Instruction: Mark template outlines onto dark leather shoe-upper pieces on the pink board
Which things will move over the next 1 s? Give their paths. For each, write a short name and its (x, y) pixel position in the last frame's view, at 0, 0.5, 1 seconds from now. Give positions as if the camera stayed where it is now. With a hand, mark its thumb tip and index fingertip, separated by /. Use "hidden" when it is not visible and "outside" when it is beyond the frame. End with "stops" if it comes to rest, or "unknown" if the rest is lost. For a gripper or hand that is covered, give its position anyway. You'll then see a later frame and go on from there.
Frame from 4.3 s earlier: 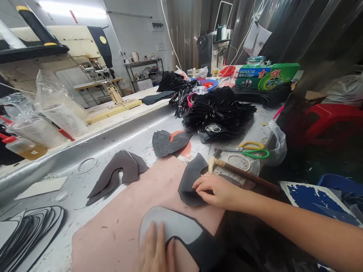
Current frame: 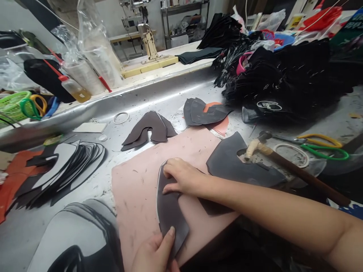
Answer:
dark leather shoe-upper piece: (170, 202) (176, 189) (171, 189)
left hand: (177, 221)/(176, 251) (181, 199)/(168, 178) (178, 216)/(179, 190)
right hand: (163, 193)/(169, 179) (168, 177)/(168, 177) (171, 169)/(165, 172)

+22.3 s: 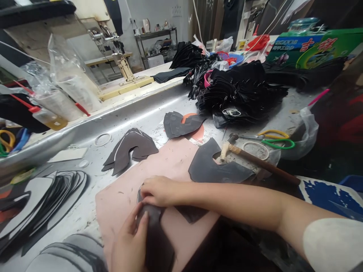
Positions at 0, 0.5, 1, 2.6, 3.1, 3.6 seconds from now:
dark leather shoe-upper piece: (153, 219) (157, 225) (153, 214) (131, 137) stops
right hand: (144, 201)/(145, 200) (140, 218)/(145, 201) (143, 212)/(146, 202) (186, 159)/(183, 158) (204, 185)/(200, 172) (206, 178)/(205, 175)

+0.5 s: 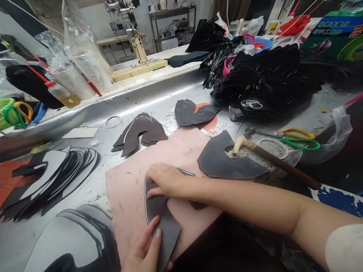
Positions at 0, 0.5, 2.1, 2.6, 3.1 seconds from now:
dark leather shoe-upper piece: (159, 207) (156, 197) (139, 121) stops
right hand: (145, 197)/(151, 183) (149, 192)/(152, 184) (197, 146)/(193, 145) (213, 174)/(209, 161) (215, 168)/(215, 165)

